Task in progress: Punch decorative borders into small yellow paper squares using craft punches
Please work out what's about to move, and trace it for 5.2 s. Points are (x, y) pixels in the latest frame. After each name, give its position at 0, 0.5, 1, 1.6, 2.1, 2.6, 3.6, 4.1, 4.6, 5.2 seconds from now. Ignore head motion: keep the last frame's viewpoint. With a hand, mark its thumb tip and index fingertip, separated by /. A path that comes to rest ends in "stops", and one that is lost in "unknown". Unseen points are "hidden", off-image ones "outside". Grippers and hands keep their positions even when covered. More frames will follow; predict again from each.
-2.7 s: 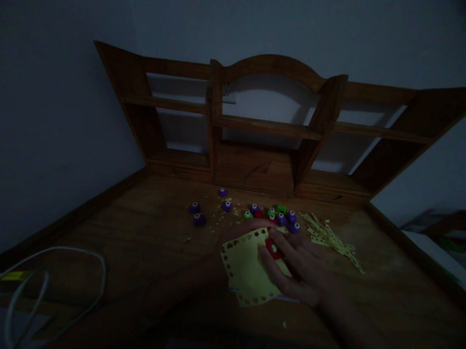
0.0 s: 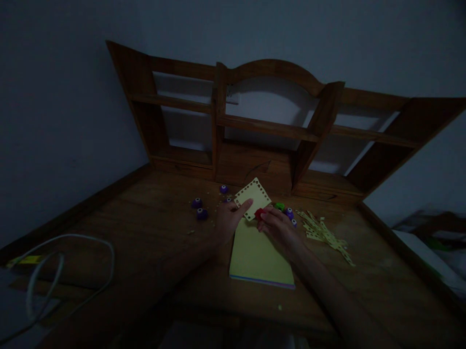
red craft punch: (260, 214) (259, 215) (260, 215) (264, 215) (260, 214) (260, 211) (263, 216) (282, 214) (281, 219) (281, 219)

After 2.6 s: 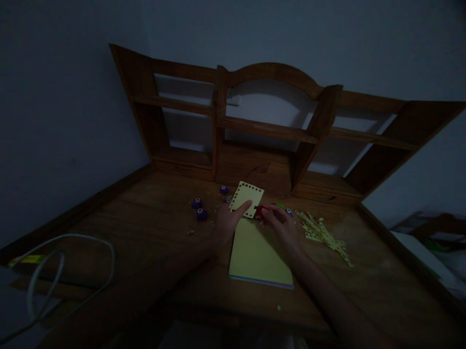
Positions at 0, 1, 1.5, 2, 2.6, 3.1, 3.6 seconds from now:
red craft punch: (260, 211) (262, 217) (282, 215) (280, 220) (280, 220) (283, 217) hidden
left hand: (252, 202)/(249, 201) (257, 209)/(254, 204) (258, 210)/(255, 205) (258, 210)/(254, 206) (257, 210)/(254, 206) (249, 202)/(247, 198) (248, 201)/(248, 201)

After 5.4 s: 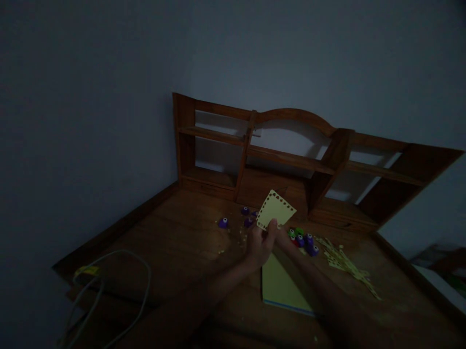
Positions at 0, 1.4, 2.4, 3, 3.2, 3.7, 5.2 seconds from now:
yellow paper square with punched border: (275, 211) (279, 218) (282, 227) (285, 229) (283, 227) (282, 228) (261, 205)
left hand: (275, 222)/(277, 217) (281, 229)/(276, 236) (281, 232)/(277, 241) (284, 236)/(280, 245) (283, 235)/(281, 243) (281, 232)/(276, 244) (263, 211)/(263, 219)
right hand: (260, 221)/(258, 212) (289, 240)/(286, 232) (288, 240)/(288, 241) (290, 241)/(289, 239) (290, 241)/(290, 240) (287, 242)/(287, 241) (285, 244)/(284, 234)

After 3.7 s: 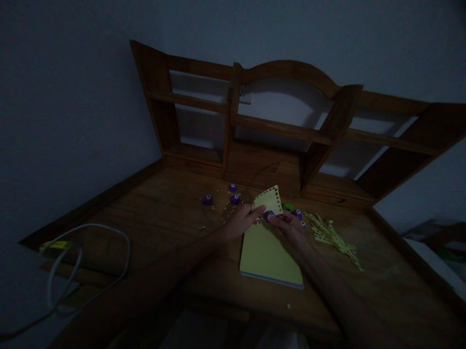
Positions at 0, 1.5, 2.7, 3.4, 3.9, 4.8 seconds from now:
yellow paper square with punched border: (267, 205) (245, 181) (221, 171) (233, 175) (241, 177) (254, 191)
purple craft punch: (235, 199) (235, 199) (235, 199) (237, 199) (271, 191) (277, 219)
left hand: (265, 208)/(260, 221) (246, 186)/(247, 195) (222, 173)/(229, 184) (234, 179)/(238, 188) (241, 182)/(245, 189) (253, 195)/(256, 205)
right hand: (269, 218)/(271, 217) (269, 220)/(270, 211) (262, 214)/(257, 208) (236, 200)/(235, 198) (271, 195)/(273, 189) (272, 223)/(269, 213)

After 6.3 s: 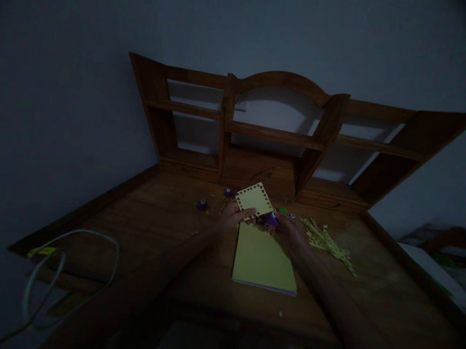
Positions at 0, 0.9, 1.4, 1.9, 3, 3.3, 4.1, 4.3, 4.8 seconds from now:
yellow paper square with punched border: (253, 202) (255, 203) (257, 206) (260, 213) (259, 217) (259, 214) (258, 213) (252, 204) (252, 201)
purple craft punch: (272, 219) (267, 223) (265, 225) (265, 224) (264, 229) (265, 229) (264, 230) (262, 233) (259, 235)
left hand: (257, 211)/(256, 216) (257, 212)/(255, 217) (258, 215)/(255, 221) (258, 219)/(259, 220) (259, 225)/(263, 220) (260, 224)/(264, 221) (259, 219)/(261, 217) (255, 210)/(257, 208) (254, 208)/(254, 212)
right hand: (277, 214)/(270, 220) (262, 230)/(262, 220) (260, 233)/(260, 225) (261, 232)/(262, 229) (264, 227)/(264, 231) (264, 226)/(264, 226) (264, 224)/(261, 233) (262, 227)/(259, 235) (260, 231)/(256, 239)

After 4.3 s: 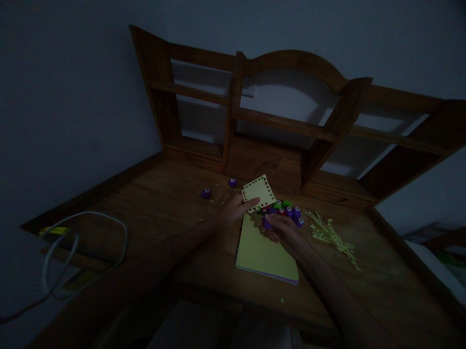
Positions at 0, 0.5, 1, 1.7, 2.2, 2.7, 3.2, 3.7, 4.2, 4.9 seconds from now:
yellow paper square with punched border: (258, 194) (258, 191) (262, 194) (262, 194) (265, 201) (265, 201) (264, 202) (263, 202) (263, 202) (256, 189)
purple craft punch: (267, 223) (264, 225) (272, 213) (272, 214) (272, 213) (271, 216) (272, 218) (273, 219) (272, 219) (269, 218)
left hand: (260, 201)/(262, 199) (259, 199)/(259, 203) (260, 201)/(256, 208) (262, 205)/(263, 202) (263, 210)/(265, 208) (264, 213)/(262, 215) (263, 214)/(264, 214) (264, 216)/(265, 214) (265, 216)/(266, 215) (259, 199)/(257, 203)
right hand: (268, 218)/(264, 226) (265, 222)/(261, 229) (268, 218)/(268, 212) (267, 219)/(267, 213) (269, 217)/(269, 216) (272, 214)/(269, 218) (272, 215)/(268, 217) (271, 215)/(269, 215) (270, 215)/(269, 216) (267, 219)/(263, 219)

